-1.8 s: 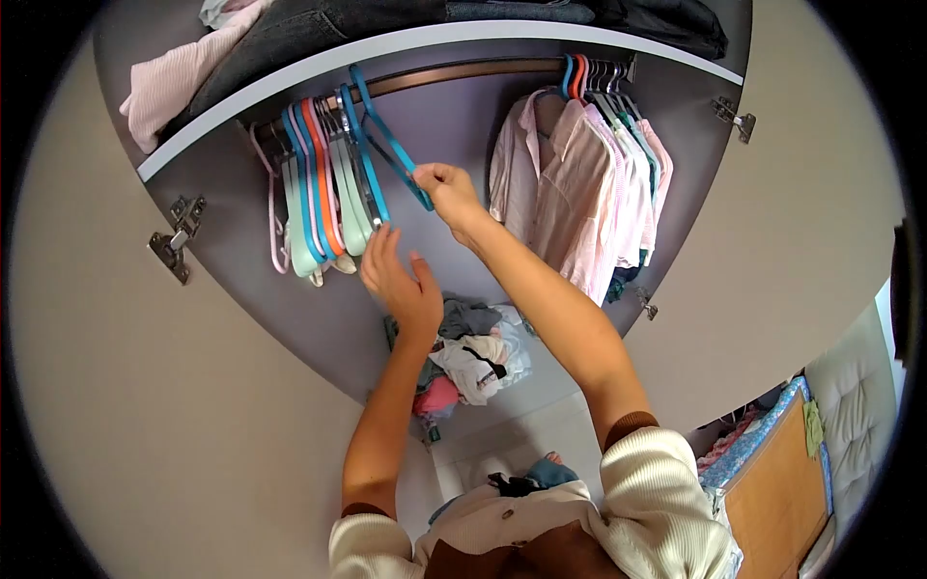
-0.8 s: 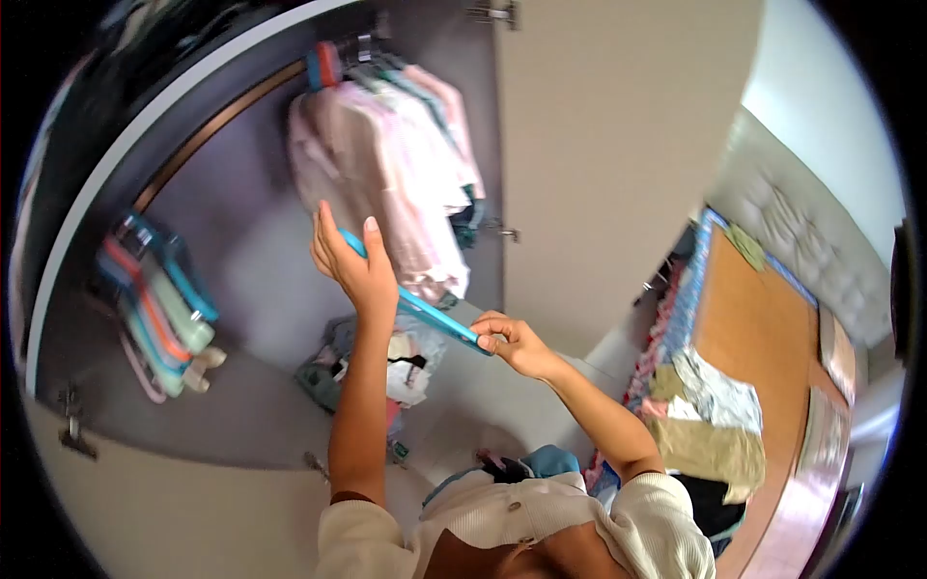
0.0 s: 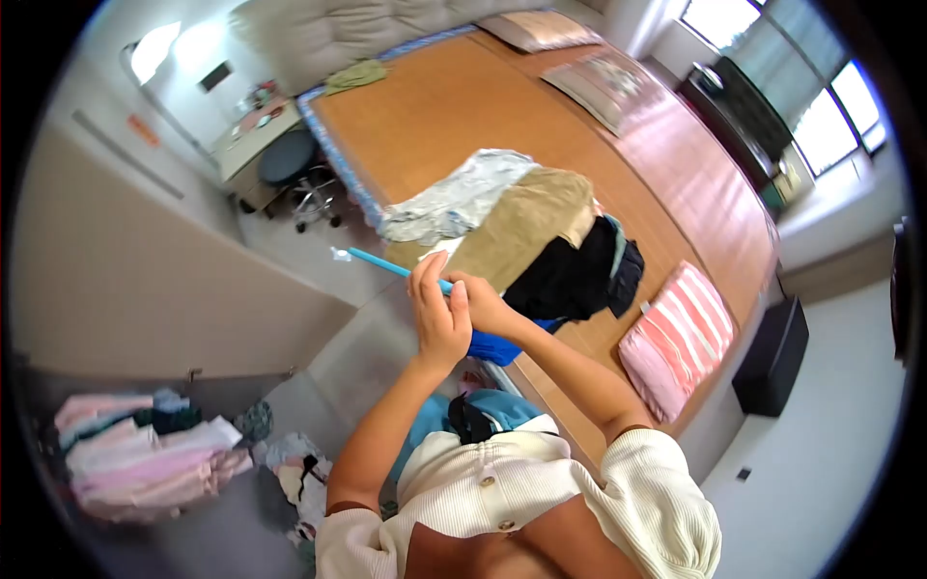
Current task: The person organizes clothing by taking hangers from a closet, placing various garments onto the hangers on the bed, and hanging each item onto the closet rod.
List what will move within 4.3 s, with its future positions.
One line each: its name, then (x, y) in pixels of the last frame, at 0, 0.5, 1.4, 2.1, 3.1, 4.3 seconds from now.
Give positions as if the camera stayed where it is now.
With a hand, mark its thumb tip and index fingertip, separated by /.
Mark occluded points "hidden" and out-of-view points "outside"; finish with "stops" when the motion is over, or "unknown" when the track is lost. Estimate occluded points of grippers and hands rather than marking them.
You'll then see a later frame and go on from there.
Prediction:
blue plastic hanger: (403, 272) (545, 219) (563, 206) (598, 271) (589, 247) (577, 242)
light grey top: (453, 198) (453, 198) (453, 198) (489, 262) (481, 276) (515, 278)
left hand: (458, 285)/(443, 254) (528, 229)/(529, 208) (505, 199)/(502, 199) (545, 293)/(541, 296) (522, 243)/(526, 236) (547, 216)/(550, 211)
right hand: (438, 299)/(437, 287) (547, 248)/(552, 245) (537, 209)/(544, 215) (586, 279)/(586, 278) (574, 249)/(573, 263) (564, 231)/(565, 242)

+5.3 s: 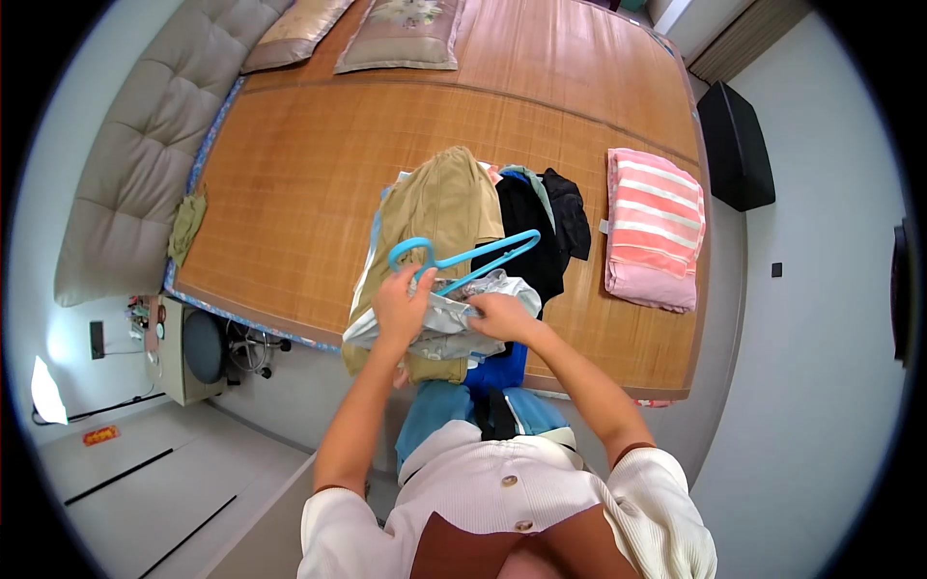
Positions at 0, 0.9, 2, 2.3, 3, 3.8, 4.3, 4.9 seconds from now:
blue plastic hanger: (458, 262) (411, 289) (349, 535) outside outside outside hidden hidden
light grey top: (446, 324) (428, 327) (382, 501) outside outside outside outside outside
left hand: (432, 271)/(420, 269) (400, 295)/(381, 297) (342, 531)/(325, 529) outside outside outside outside outside
right hand: (471, 319)/(468, 306) (468, 276)/(451, 261) (364, 500)/(359, 487) outside outside outside unknown

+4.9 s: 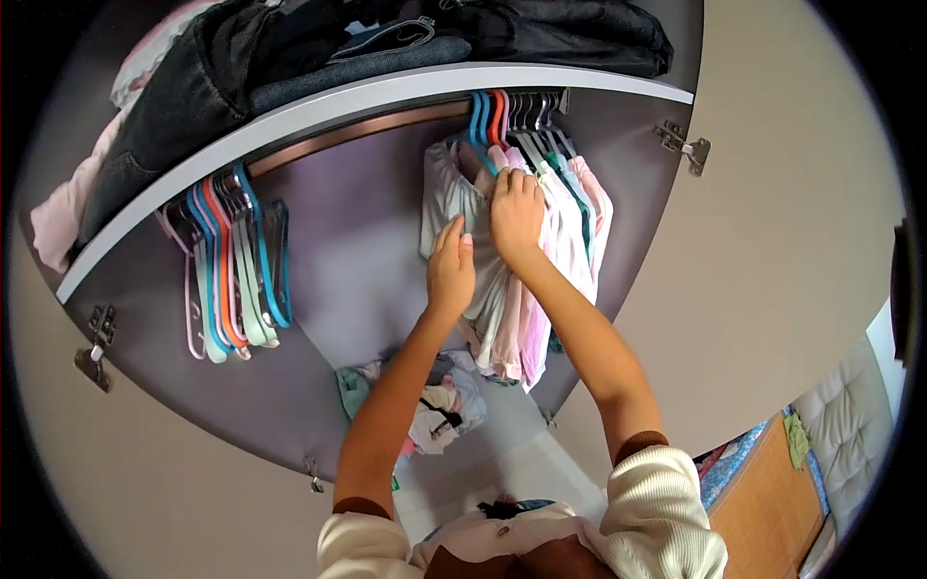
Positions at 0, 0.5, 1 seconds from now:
blue plastic hanger: (268, 261) (268, 261) (274, 225)
left hand: (465, 236)/(460, 217) (296, 314)/(275, 293) (269, 340)/(248, 317)
right hand: (502, 191)/(506, 170) (298, 276)/(299, 266) (263, 265)/(268, 274)

